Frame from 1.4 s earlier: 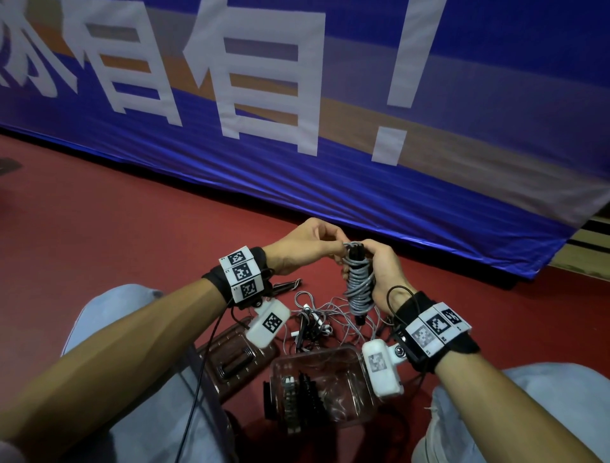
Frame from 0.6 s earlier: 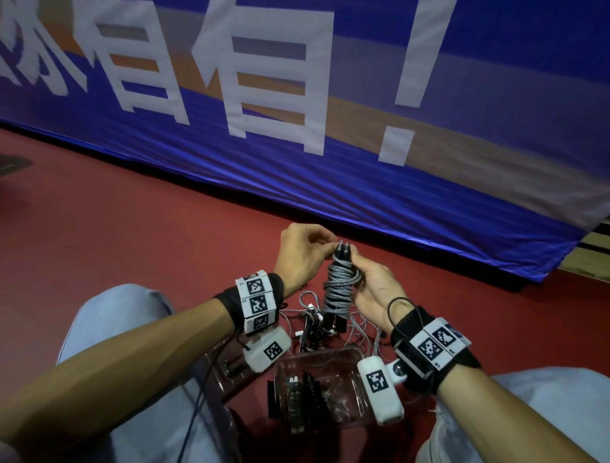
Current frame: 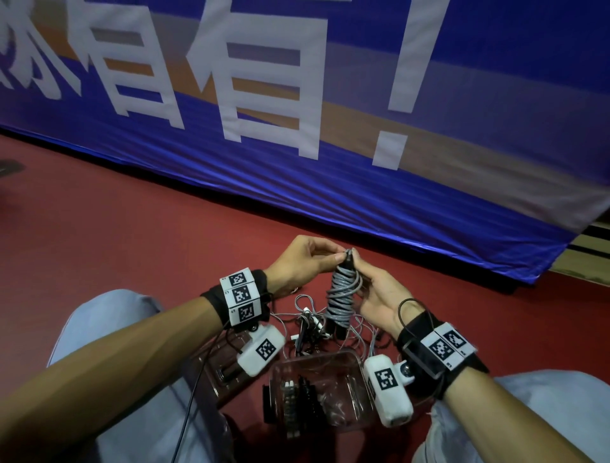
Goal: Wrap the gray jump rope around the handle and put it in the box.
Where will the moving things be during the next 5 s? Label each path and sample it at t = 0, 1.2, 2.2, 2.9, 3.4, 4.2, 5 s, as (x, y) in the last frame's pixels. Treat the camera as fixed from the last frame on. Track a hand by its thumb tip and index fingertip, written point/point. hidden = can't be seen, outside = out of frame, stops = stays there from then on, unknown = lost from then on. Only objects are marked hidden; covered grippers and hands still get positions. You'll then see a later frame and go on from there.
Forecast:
gray jump rope with black handles: (342, 293) (345, 294) (364, 286) (363, 279) (372, 282) (361, 301) (354, 352)
left hand: (342, 258)/(344, 256) (347, 258)/(343, 259) (346, 240)/(343, 246) (360, 245)/(338, 253) (364, 250)/(339, 256) (361, 265)/(355, 270) (327, 308)/(320, 315)
right hand: (349, 251)/(338, 257) (349, 251)/(347, 259) (334, 251)/(340, 243) (336, 261)/(353, 245) (345, 268)/(350, 248) (340, 282)/(340, 270) (333, 336)/(341, 338)

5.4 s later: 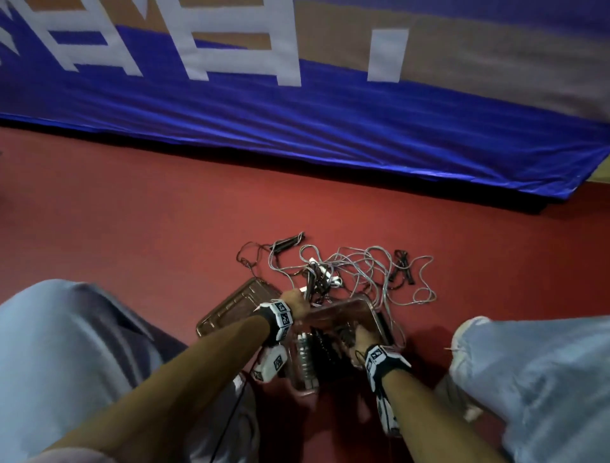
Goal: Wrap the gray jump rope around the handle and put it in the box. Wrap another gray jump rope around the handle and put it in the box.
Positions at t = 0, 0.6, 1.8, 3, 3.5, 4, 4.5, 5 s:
gray jump rope with black handles: (316, 282) (316, 273) (310, 200) (294, 201) (328, 194) (343, 185) (314, 191) (315, 181)
left hand: (310, 301)/(302, 310) (317, 294)/(308, 296) (326, 193)/(321, 206) (314, 173)/(300, 187) (351, 158)/(356, 190) (327, 130)/(335, 155) (302, 167)/(319, 165) (297, 123)/(277, 152)
right hand: (342, 343)/(352, 333) (329, 291)/(333, 305) (307, 232)/(316, 216) (310, 167)/(322, 199) (312, 200)/(316, 202) (320, 172)/(305, 196) (297, 189)/(307, 214) (304, 192)/(303, 191)

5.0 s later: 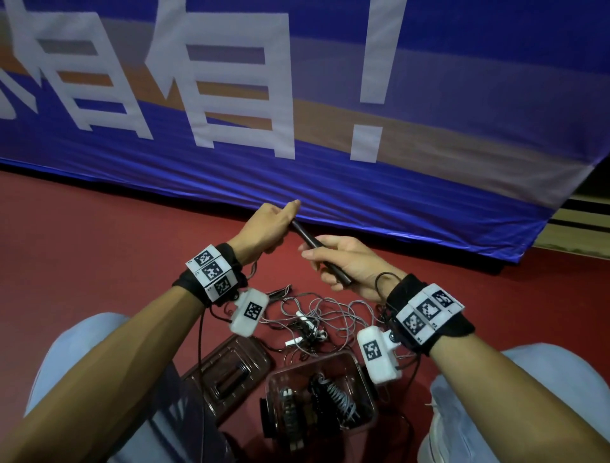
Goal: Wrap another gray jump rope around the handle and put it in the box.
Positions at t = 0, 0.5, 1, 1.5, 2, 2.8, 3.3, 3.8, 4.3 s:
gray jump rope with black handles: (317, 250) (323, 253) (348, 224) (362, 237) (313, 254) (312, 259) (287, 229) (311, 283) (337, 237)
left hand: (300, 201)/(284, 222) (297, 210)/(289, 235) (321, 222)/(317, 251) (344, 244)/(345, 279) (298, 239)/(310, 235) (320, 245)/(297, 247) (275, 230)/(267, 235) (301, 276)/(293, 275) (331, 215)/(317, 229)
right hand: (305, 256)/(303, 254) (301, 262)/(328, 280) (330, 222)/(337, 252) (344, 231)/(339, 253) (297, 271)/(318, 287) (297, 283)/(326, 287) (332, 234)/(287, 267) (312, 258)/(342, 274) (348, 225)/(359, 246)

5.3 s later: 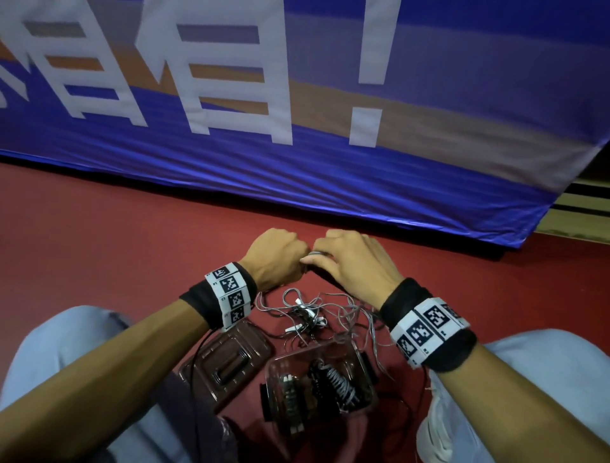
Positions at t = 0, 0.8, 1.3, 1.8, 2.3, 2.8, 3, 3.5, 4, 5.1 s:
gray jump rope with black handles: (313, 260) (302, 228) (296, 247) (308, 276) (303, 281) (297, 273) (297, 266) (297, 237) (304, 256) (306, 283)
left hand: (303, 259)/(293, 261) (306, 242)/(291, 250) (288, 259)/(282, 265) (303, 274)/(289, 281) (288, 275)/(277, 271) (292, 270)/(279, 268) (301, 264)/(294, 276) (299, 252)/(297, 261) (306, 268)/(302, 283) (298, 277)/(284, 275)
right hand: (303, 259)/(323, 261) (312, 228)/(306, 245) (302, 272)/(308, 283) (301, 270)/(321, 271) (296, 273)/(316, 283) (297, 252)/(293, 293) (304, 248)/(297, 290) (310, 248)/(302, 266) (331, 274)/(317, 274) (301, 292)/(318, 278)

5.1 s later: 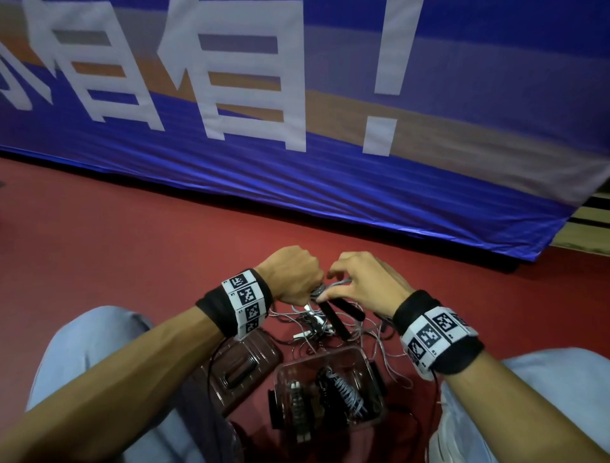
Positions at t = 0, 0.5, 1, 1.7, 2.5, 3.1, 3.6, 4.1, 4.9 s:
gray jump rope with black handles: (321, 291) (313, 285) (316, 271) (326, 262) (329, 289) (319, 291) (325, 275) (323, 255) (328, 268)
left hand: (313, 285)/(299, 282) (296, 287)/(297, 273) (316, 269)/(307, 271) (320, 272)/(312, 279) (314, 281)/(305, 283) (312, 273)/(306, 272) (338, 249)/(320, 261) (323, 257)/(322, 263) (317, 277)/(307, 277)
right hand: (317, 301)/(333, 286) (309, 287)/(315, 307) (331, 256)/(315, 288) (336, 277)/(323, 282) (320, 301)/(338, 281) (305, 307)/(331, 308) (317, 273)/(312, 300) (328, 243)/(319, 272) (341, 288)/(343, 300)

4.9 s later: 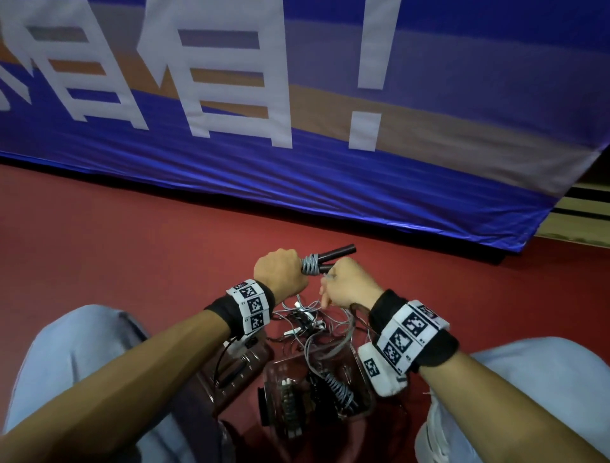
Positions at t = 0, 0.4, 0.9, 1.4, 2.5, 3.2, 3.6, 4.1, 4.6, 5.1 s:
gray jump rope with black handles: (312, 264) (311, 283) (300, 277) (296, 259) (321, 254) (315, 254) (307, 229) (305, 249) (316, 271) (307, 281)
left hand: (301, 273)/(292, 273) (298, 275)/(290, 274) (296, 261)/(288, 259) (310, 239)/(294, 250) (315, 250)/(301, 250) (301, 251)/(289, 253) (294, 237)/(283, 241) (287, 259)/(281, 258) (293, 267)/(290, 267) (292, 264)/(293, 257)
right hand: (325, 284)/(326, 296) (306, 292)/(329, 282) (289, 289)/(325, 289) (298, 242)/(278, 285) (325, 236)/(324, 258) (334, 224)/(335, 258) (326, 239)/(329, 250) (322, 256)/(329, 275) (321, 277)/(339, 261) (301, 301)/(325, 305)

